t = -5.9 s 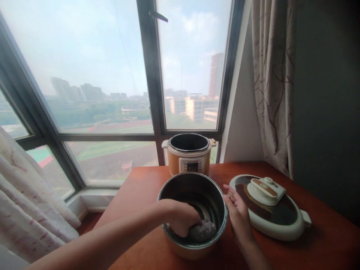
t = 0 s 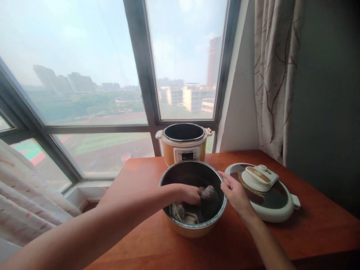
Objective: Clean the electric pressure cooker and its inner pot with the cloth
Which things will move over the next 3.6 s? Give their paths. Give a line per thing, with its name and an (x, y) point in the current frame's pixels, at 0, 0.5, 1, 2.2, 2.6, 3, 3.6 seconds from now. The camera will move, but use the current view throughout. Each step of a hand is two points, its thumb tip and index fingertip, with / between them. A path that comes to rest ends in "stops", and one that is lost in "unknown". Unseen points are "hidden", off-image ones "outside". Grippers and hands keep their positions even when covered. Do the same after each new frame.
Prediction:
golden inner pot: (192, 199) (189, 203) (189, 203) (181, 198) (179, 191) stops
gray cloth: (197, 203) (190, 188) (214, 180) (279, 192) (256, 190) (236, 180) (181, 180)
left hand: (203, 205)/(206, 201) (196, 175)/(199, 172) (207, 161)/(218, 163) (189, 224)/(183, 237) (172, 210)/(173, 224) (169, 206)/(177, 206) (170, 211)/(177, 207)

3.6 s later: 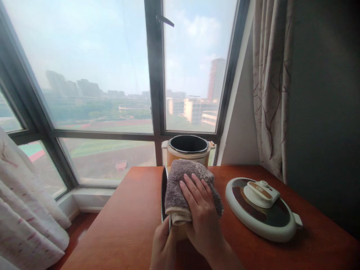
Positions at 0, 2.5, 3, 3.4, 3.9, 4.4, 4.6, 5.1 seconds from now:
golden inner pot: (186, 202) hidden hidden (190, 214) (191, 207) (192, 203) (190, 202) hidden
gray cloth: (190, 191) (197, 215) (195, 182) (188, 174) (193, 201) (193, 198) (191, 194) (199, 224)
right hand: (187, 213)/(180, 183) (198, 244)/(184, 211) (183, 181)/(176, 175) (178, 178)/(173, 178) (197, 230)/(180, 194) (191, 222)/(181, 189) (184, 215)/(176, 182) (193, 250)/(185, 231)

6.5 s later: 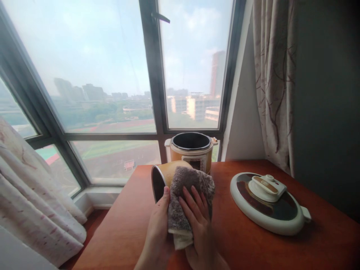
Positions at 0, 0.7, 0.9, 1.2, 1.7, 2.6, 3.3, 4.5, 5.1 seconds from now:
golden inner pot: (179, 192) (175, 192) (172, 191) (171, 192) (179, 193) (173, 191) (174, 195) (172, 190) (170, 188)
gray cloth: (190, 201) (193, 204) (193, 192) (183, 184) (199, 204) (201, 202) (187, 181) (193, 171) (187, 201)
left hand: (172, 187)/(179, 183) (176, 225)/(179, 218) (182, 225)/(186, 229) (183, 219)/(186, 228) (188, 224)/(196, 219) (187, 206)/(194, 205) (176, 199)/(182, 193) (187, 225)/(193, 219) (170, 202)/(177, 202)
right hand: (182, 228)/(178, 201) (187, 222)/(191, 198) (190, 200)/(189, 179) (181, 202)/(174, 179) (193, 228)/(192, 203) (196, 217)/(199, 193) (193, 199)/(181, 178) (191, 181)/(188, 160) (185, 224)/(177, 204)

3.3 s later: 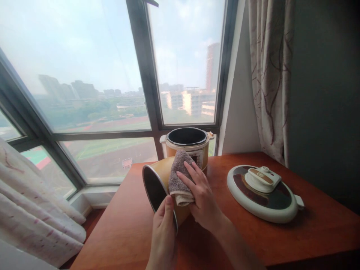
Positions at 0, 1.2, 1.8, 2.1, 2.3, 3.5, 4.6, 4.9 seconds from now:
golden inner pot: (170, 193) (168, 188) (166, 185) (168, 187) (174, 196) (174, 187) (170, 188) (171, 187)
gray cloth: (183, 178) (188, 167) (183, 198) (188, 201) (192, 181) (188, 190) (192, 196) (187, 205)
left hand: (172, 196)/(179, 189) (185, 221)/(190, 214) (166, 200)/(174, 199) (168, 197)/(177, 196) (175, 205)/(181, 212) (168, 216)/(177, 207) (177, 200)/(183, 195) (164, 181)/(171, 175)
right hand: (189, 196)/(177, 175) (187, 177)/(183, 156) (182, 220)/(174, 202) (185, 224)/(181, 203) (188, 193)/(180, 175) (189, 209)/(178, 194) (189, 221)/(182, 200) (185, 230)/(175, 211)

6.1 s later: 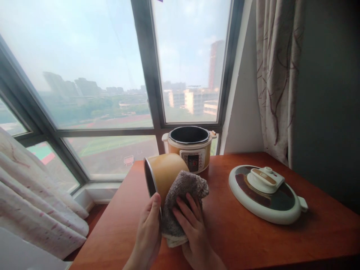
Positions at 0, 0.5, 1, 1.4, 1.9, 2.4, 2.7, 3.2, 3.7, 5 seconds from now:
golden inner pot: (170, 187) (171, 189) (170, 193) (166, 182) (166, 184) (164, 181) (153, 193) (159, 207) (160, 202) (162, 197)
gray cloth: (183, 205) (185, 186) (179, 169) (184, 191) (187, 200) (182, 200) (186, 199) (197, 182) (186, 168) (196, 186)
left hand: (160, 195)/(167, 192) (164, 193)/(170, 188) (163, 194)/(170, 187) (156, 176)/(163, 169) (172, 189)/(175, 183) (160, 189)/(167, 188) (129, 197)/(132, 187) (132, 211)/(139, 202) (137, 212)/(145, 205) (143, 213)/(153, 217)
right hand: (183, 229)/(172, 210) (181, 202)/(172, 184) (178, 175)/(166, 161) (183, 213)/(175, 194) (185, 219)/(186, 198) (177, 218)/(183, 197) (182, 217)/(191, 196) (194, 177)/(191, 169) (184, 172)/(178, 155) (196, 181)/(189, 174)

